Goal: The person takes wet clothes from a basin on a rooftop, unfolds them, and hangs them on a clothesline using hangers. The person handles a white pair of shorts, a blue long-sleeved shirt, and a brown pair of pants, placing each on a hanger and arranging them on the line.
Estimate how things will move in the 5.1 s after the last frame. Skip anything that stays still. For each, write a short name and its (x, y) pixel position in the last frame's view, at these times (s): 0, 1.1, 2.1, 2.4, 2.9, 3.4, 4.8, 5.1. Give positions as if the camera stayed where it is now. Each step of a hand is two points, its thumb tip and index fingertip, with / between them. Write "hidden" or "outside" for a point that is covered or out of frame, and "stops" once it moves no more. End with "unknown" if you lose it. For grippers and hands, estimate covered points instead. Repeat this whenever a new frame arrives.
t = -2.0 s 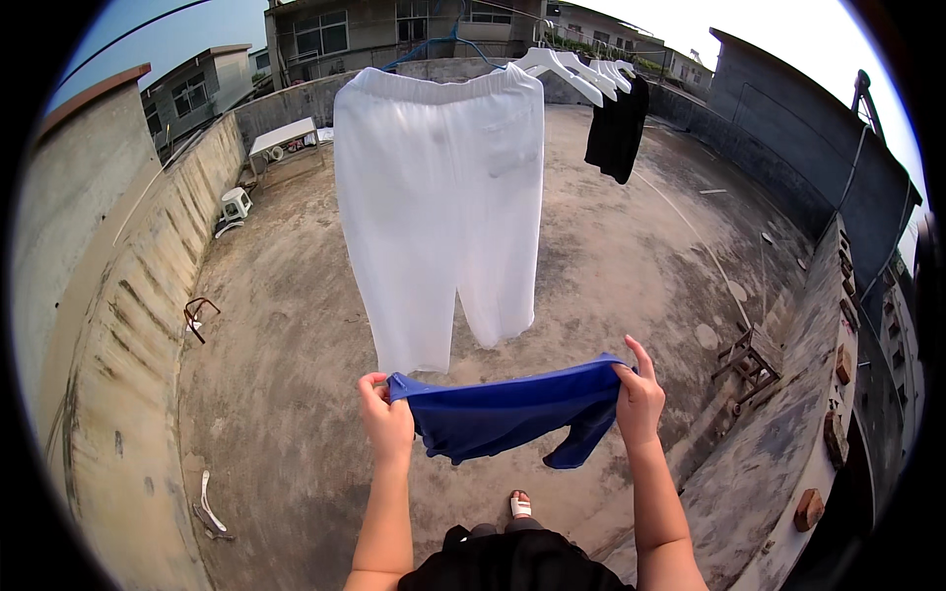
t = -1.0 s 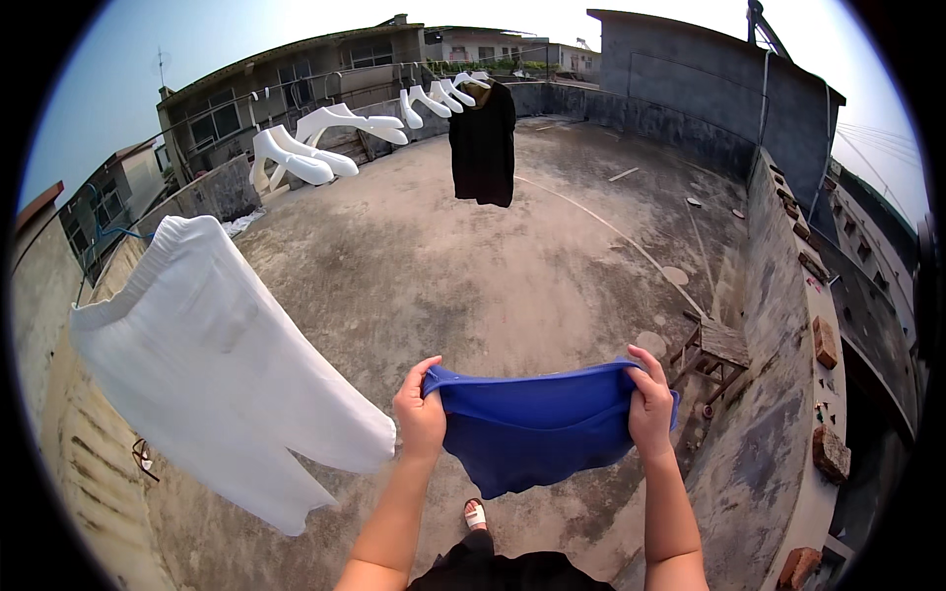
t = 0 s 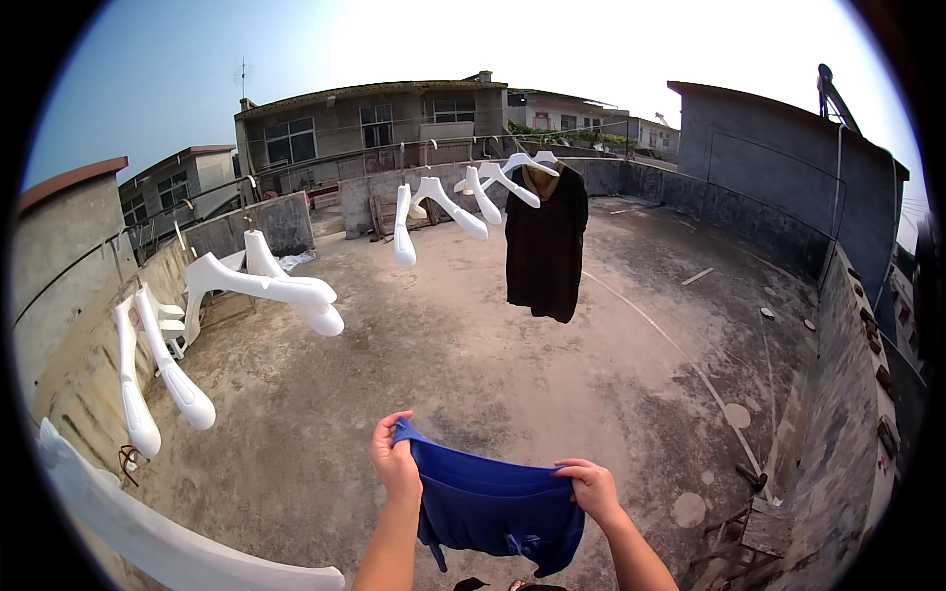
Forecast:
blue long-sleeved shirt: (495, 502) (429, 368) (484, 455) (502, 439) (484, 405) (485, 402) (455, 458) (464, 444)
white plastic hanger: (404, 216) (410, 203) (451, 359) (486, 402) (443, 332) (455, 316) (424, 347) (415, 407)
left hand: (405, 425)/(408, 415) (381, 350)/(376, 334) (404, 440)/(377, 446) (435, 419)/(410, 422) (456, 380)/(434, 366) (455, 391)/(418, 377) (457, 417)/(421, 425) (458, 462)/(423, 468)
right hand: (573, 477)/(557, 472) (405, 233)/(392, 237) (433, 403)/(425, 397) (458, 454)/(450, 454) (420, 383)/(411, 390) (434, 372)/(429, 376) (422, 417)/(422, 423) (421, 366)/(419, 371)

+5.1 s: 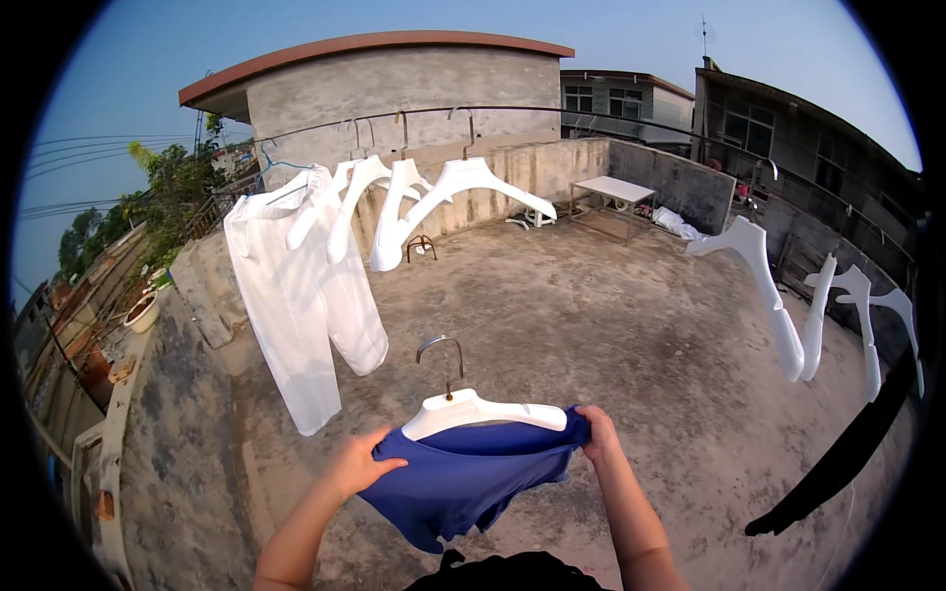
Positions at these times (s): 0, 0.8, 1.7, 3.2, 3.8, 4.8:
blue long-sleeved shirt: (466, 477) (489, 471) (532, 441) (571, 350) (586, 352) (548, 362)
white plastic hanger: (466, 411) (500, 391) (563, 310) (604, 214) (609, 211) (579, 221)
left hand: (407, 463)/(396, 432) (428, 439)/(424, 405) (463, 374)/(450, 349) (527, 284)/(518, 271) (545, 302)/(519, 275) (419, 474)/(387, 446)
right hand: (578, 407)/(572, 408) (560, 404)/(572, 374) (613, 340)/(611, 315) (641, 288)/(655, 264) (665, 264)/(663, 251) (530, 478)/(528, 468)

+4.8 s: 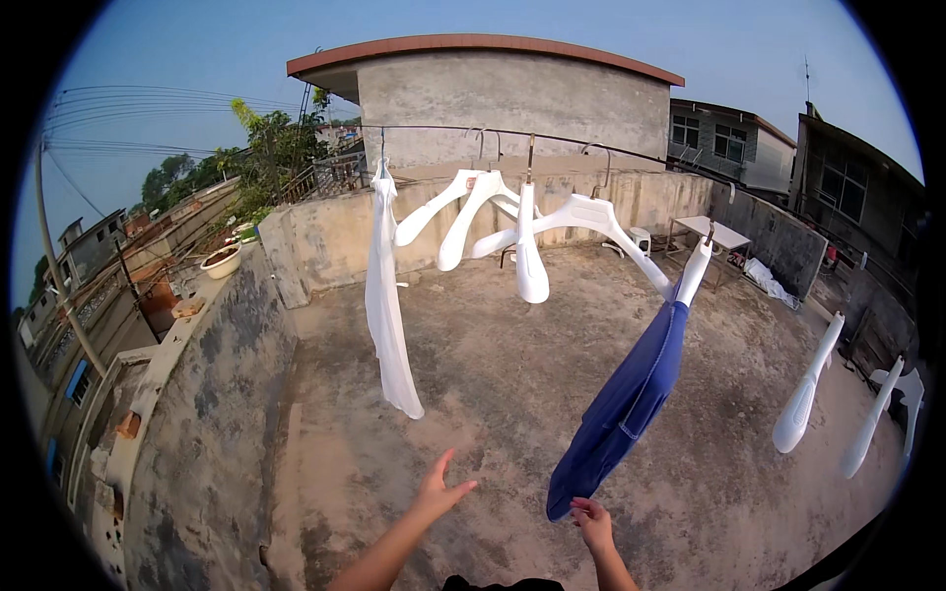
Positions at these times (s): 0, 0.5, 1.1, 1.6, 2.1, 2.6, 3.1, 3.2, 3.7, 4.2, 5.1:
brown pants: (222, 257) (222, 257) (222, 257) (222, 257) (222, 257) (222, 257) (222, 257) (222, 257) (225, 258) (226, 256) (246, 194)
left hand: (474, 484)/(449, 450) (290, 507)/(257, 481) (242, 460)/(215, 440) (235, 394)/(213, 382) (223, 345)/(209, 335) (226, 322)/(213, 314) (223, 288)/(212, 282) (221, 281)/(211, 274) (220, 271)/(218, 262) (218, 265)/(217, 258) (238, 185)/(236, 181)
right hand: (575, 510)/(576, 499) (438, 488)/(452, 467) (333, 403)/(341, 377) (293, 351)/(302, 334) (279, 312)/(288, 296) (278, 292)/(287, 282) (267, 273)/(273, 263) (267, 273)/(274, 263) (273, 270)/(280, 260) (263, 275)/(269, 269) (278, 251)/(286, 252)

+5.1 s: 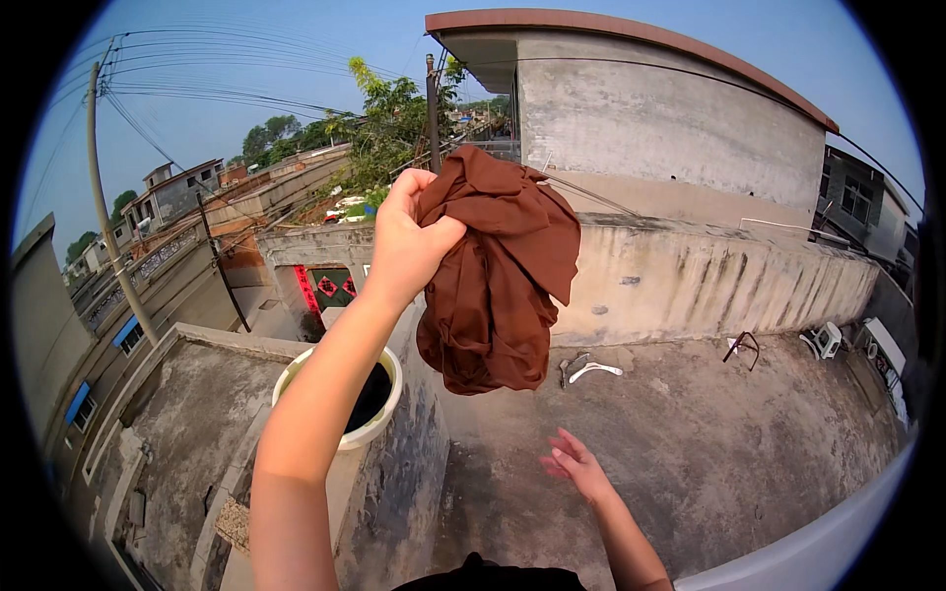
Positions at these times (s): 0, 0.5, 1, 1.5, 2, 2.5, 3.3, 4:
brown pants: (495, 273) (651, 475) (690, 551) outside hidden hidden hidden hidden
left hand: (458, 219)/(447, 194) (653, 429)/(652, 406) (655, 519)/(659, 504) (669, 556)/(674, 549) unknown
right hand: (560, 449)/(561, 431) (693, 494)/(680, 476) (745, 561)/(753, 544) unknown

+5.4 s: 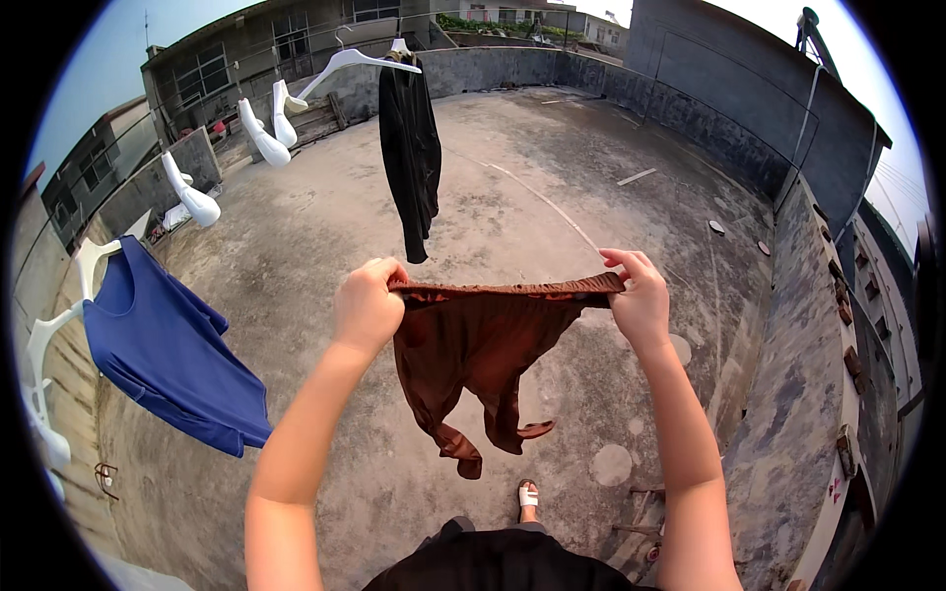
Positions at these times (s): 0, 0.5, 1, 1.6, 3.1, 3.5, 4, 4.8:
brown pants: (480, 347) (476, 275) (434, 250) (355, 259) (339, 322) (338, 341) (339, 331) (353, 276)
white plastic hanger: (256, 130) (256, 130) (256, 130) (256, 130) (232, 133) (295, 256) (371, 241) (353, 236)
left hand: (391, 295)/(400, 287) (339, 242)/(343, 237) (322, 250)/(326, 247) (281, 285)/(279, 275) (269, 313)/(252, 313) (259, 327)/(245, 338) (277, 305)/(260, 319) (359, 270)/(327, 258)
right hand: (611, 289)/(605, 262) (530, 196)/(520, 169) (479, 169)/(462, 154) (392, 200)/(374, 201) (229, 143)/(219, 159) (325, 316)/(315, 312) (343, 291)/(338, 289) (314, 268)/(306, 287)

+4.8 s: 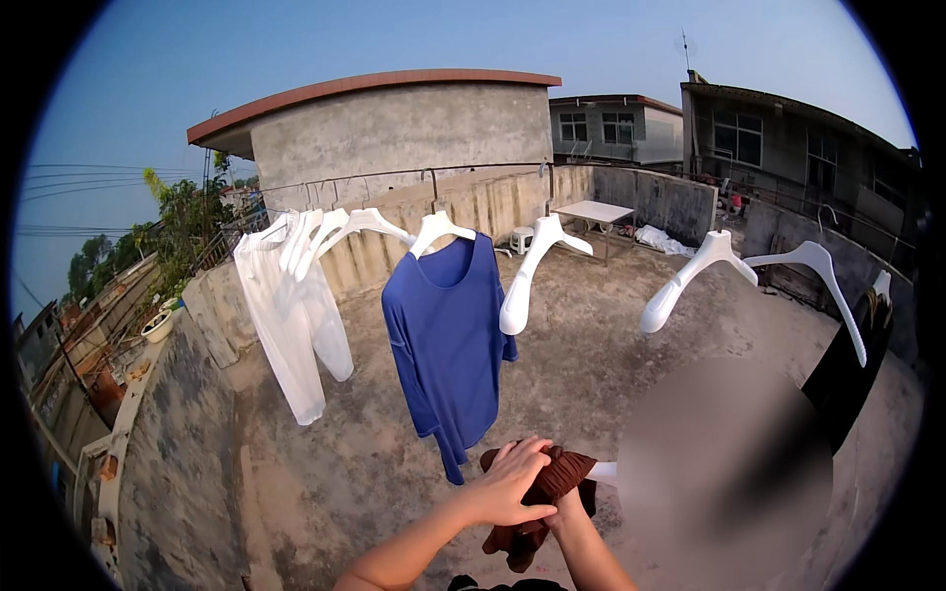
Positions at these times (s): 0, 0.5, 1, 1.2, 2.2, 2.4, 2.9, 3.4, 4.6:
brown pants: (544, 495) (539, 511) (508, 508) (501, 513) (558, 524) (561, 528) (534, 525) (536, 514) (554, 508)
white plastic hanger: (605, 473) (592, 480) (603, 452) (610, 465) (587, 462) (595, 459) (557, 455) (575, 456) (593, 450)
left hand: (544, 501)/(548, 462) (525, 492)/(546, 454) (489, 479)/(500, 451) (489, 485)/(502, 456) (483, 486)/(488, 458) (486, 480)/(494, 455) (456, 462)/(465, 442) (454, 457)/(471, 439) (495, 468)/(497, 451)
right hand: (546, 449)/(527, 448) (534, 475)/(522, 477) (574, 493)/(577, 488) (540, 505)/(554, 493) (681, 494)/(689, 471) (679, 489)/(693, 465) (662, 512)/(661, 480) (657, 501)/(652, 493) (627, 474)/(647, 443)

